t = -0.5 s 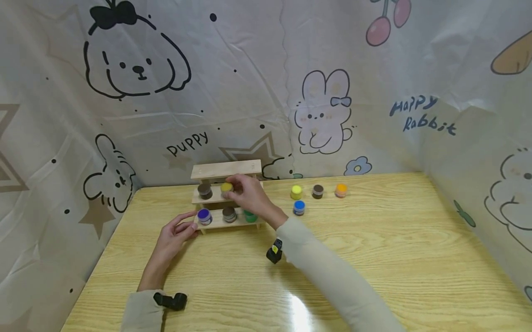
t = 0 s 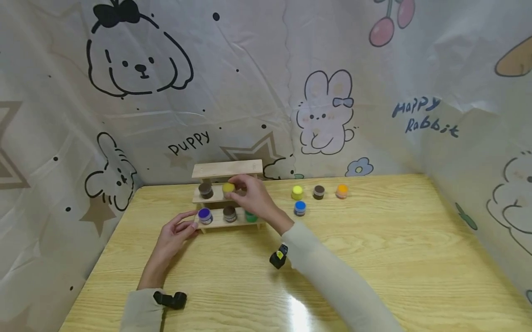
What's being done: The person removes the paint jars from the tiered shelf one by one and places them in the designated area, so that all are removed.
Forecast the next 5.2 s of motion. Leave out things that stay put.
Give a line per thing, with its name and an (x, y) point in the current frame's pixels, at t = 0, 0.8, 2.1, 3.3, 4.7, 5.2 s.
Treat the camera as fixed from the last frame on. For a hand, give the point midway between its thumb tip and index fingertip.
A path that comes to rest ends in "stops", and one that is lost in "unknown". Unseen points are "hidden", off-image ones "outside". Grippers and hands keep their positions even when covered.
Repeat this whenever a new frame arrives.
mustard yellow paint jar: (229, 189) (240, 195) (299, 194) (321, 205) stops
right hand: (228, 188) (239, 193) (298, 194) (320, 202) (313, 194) (278, 188)

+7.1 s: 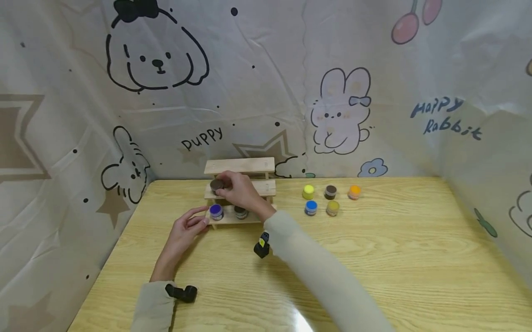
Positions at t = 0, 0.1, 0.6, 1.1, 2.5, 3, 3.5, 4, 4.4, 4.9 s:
dark brown paint jar: (217, 186) (217, 187) (223, 188) (244, 188) (313, 198) (339, 199) (356, 201) (358, 208) stops
right hand: (217, 184) (217, 185) (223, 186) (243, 187) (312, 197) (338, 198) (354, 199) (357, 206) stops

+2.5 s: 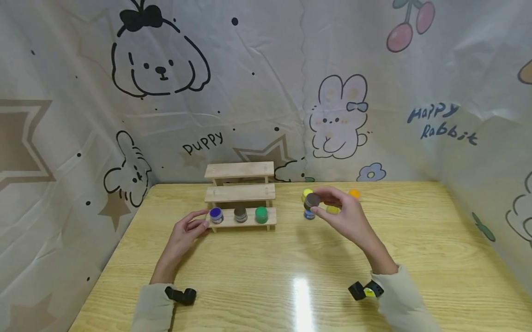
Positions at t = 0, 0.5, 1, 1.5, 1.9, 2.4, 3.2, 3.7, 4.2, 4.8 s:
dark brown paint jar: (312, 201) (337, 202) (354, 204) (356, 211) stops
right hand: (311, 200) (337, 201) (352, 202) (355, 209) (355, 211) (356, 210) (353, 199) (333, 203) (313, 201) (288, 194)

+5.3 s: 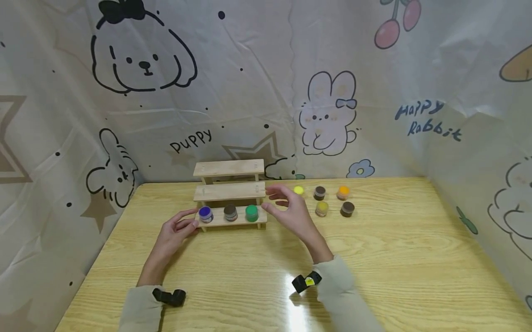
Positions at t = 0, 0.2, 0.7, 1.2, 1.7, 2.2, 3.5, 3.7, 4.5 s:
green paint jar: (252, 213) (252, 213) (251, 213) (252, 213) (255, 214) (269, 218) (299, 228) stops
right hand: (264, 196) (260, 199) (253, 208) (251, 210) (255, 212) (267, 215) (296, 225) (299, 225) (301, 226)

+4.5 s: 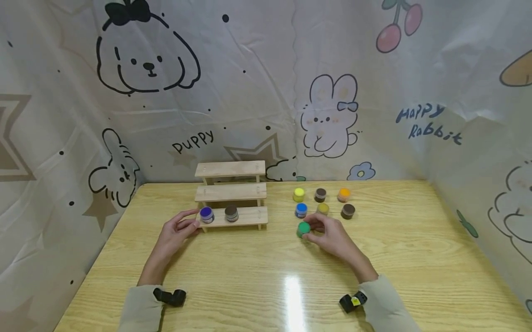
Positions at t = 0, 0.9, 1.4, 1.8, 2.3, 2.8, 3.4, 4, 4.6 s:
gray-brown paint jar: (231, 214) (231, 214) (231, 214) (231, 214) (231, 214) (231, 215) (237, 216) (254, 218) (274, 222)
right hand: (302, 227) (277, 217) (254, 211) (241, 212) (232, 212) (232, 213) (238, 214) (253, 217) (273, 222)

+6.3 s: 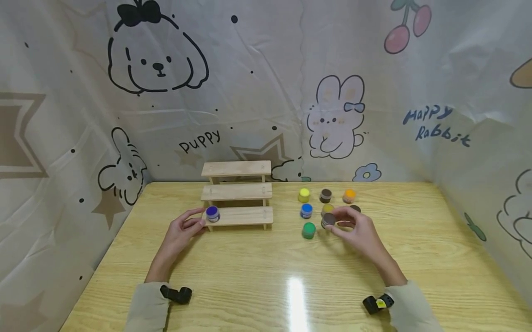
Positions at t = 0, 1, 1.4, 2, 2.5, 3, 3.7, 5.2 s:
right hand: (327, 219) (330, 227) (332, 223) (319, 215) (289, 211) (257, 208) (224, 208) (215, 210)

